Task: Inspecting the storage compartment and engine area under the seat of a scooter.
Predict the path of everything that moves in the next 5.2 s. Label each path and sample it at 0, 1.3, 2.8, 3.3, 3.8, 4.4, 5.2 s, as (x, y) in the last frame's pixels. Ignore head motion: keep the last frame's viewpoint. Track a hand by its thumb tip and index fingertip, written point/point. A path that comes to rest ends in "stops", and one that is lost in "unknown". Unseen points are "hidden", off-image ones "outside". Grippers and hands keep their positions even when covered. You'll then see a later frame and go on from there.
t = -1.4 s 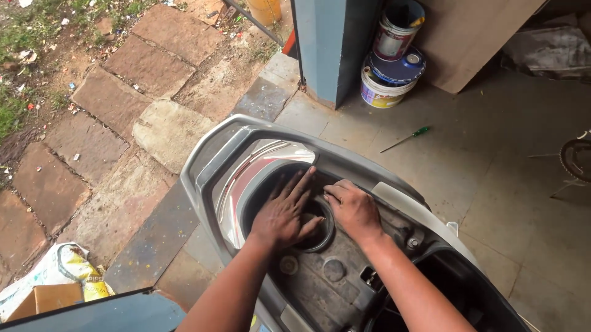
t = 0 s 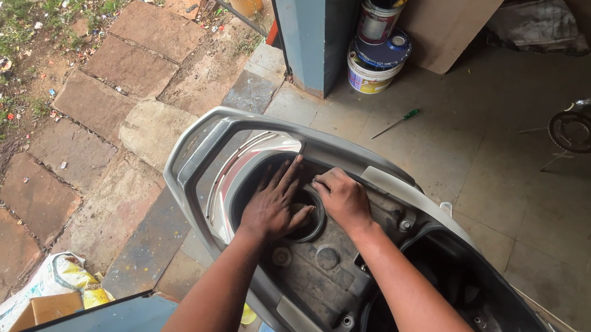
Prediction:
right hand: (315, 185)/(317, 180) (312, 184)/(319, 182) (308, 186)/(321, 183) (300, 190)/(321, 182) (388, 222)/(393, 226) outside outside

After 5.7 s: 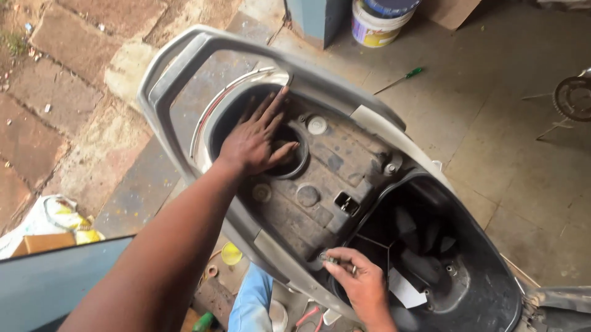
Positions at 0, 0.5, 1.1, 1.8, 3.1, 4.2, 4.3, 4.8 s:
left hand: (295, 148)/(281, 111) (295, 148)/(281, 112) (295, 148)/(282, 109) (294, 147)/(281, 111) (294, 147)/(281, 111) (281, 157)/(274, 119) stops
right hand: (327, 270)/(326, 258) (317, 265)/(321, 252) (315, 262)/(327, 259) (316, 262)/(325, 256) (320, 264)/(328, 259) (327, 268)/(333, 261) (324, 268)/(332, 260) (317, 262)/(328, 255)

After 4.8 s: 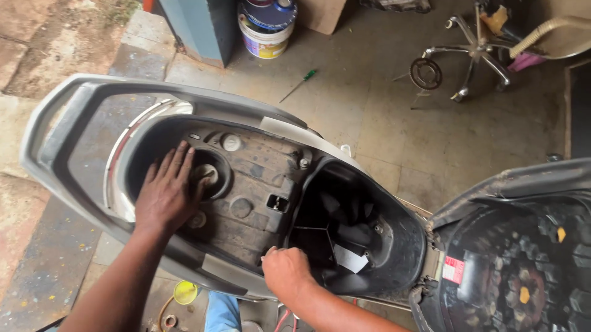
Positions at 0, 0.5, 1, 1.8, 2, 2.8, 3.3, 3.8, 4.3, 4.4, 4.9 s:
right hand: (268, 263)/(276, 254) (272, 268)/(280, 261) (276, 270)/(280, 263) (277, 270)/(276, 256) (275, 268)/(278, 259) (332, 256)/(333, 250) (329, 254)/(329, 255) (363, 255)/(363, 254) (362, 260)/(365, 262) (361, 259)/(360, 259) (374, 256)/(377, 260)

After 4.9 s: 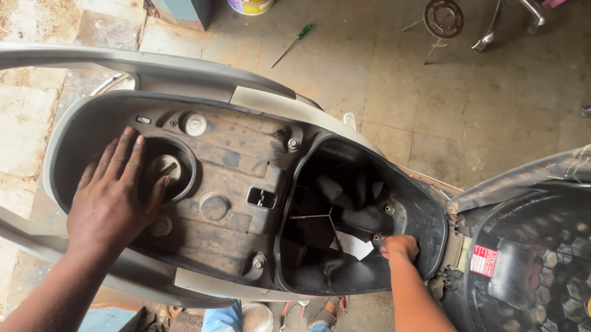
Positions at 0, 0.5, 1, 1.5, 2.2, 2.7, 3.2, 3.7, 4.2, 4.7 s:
left hand: (164, 180)/(136, 134) (165, 180)/(138, 136) (164, 179)/(137, 136) (164, 179)/(138, 136) (165, 177)/(138, 134) (163, 178)/(137, 134) (166, 176)/(139, 134) (162, 175)/(137, 134) (157, 180)/(130, 140) (149, 180)/(123, 146)
right hand: (382, 236)/(386, 241) (375, 237)/(382, 246) (373, 238)/(376, 244) (372, 236)/(377, 248) (375, 236)/(377, 246) (375, 238)/(376, 242) (377, 238)/(371, 237) (371, 237)/(370, 242) (365, 240)/(368, 249) (374, 238)/(378, 242)

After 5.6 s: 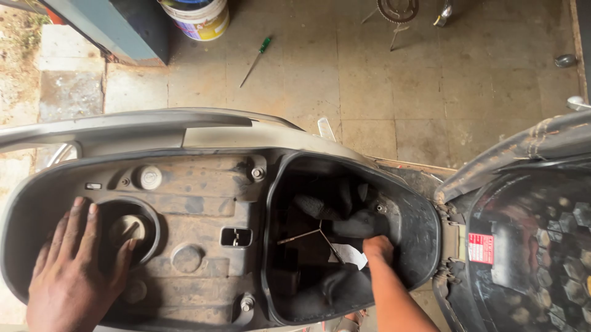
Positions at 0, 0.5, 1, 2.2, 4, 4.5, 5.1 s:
right hand: (368, 236)/(374, 243) (369, 239)/(370, 249) (371, 242)/(367, 250) (369, 239)/(370, 242) (367, 233)/(367, 234) (369, 233)/(369, 234) (370, 216)/(377, 216)

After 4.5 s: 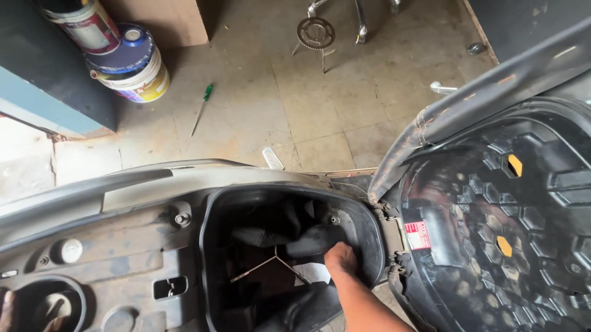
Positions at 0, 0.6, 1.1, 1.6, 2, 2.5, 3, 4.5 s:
dark grey cloth: (256, 237) (256, 237) (221, 311) (254, 284) (280, 262) (243, 302) (243, 302) hidden
right hand: (333, 250)/(335, 251) (323, 234)/(332, 232) (241, 330)/(260, 326) (280, 220)/(285, 218) (240, 297)/(249, 297) (249, 279)/(249, 268) (301, 206)/(308, 206) (177, 313)/(179, 306)

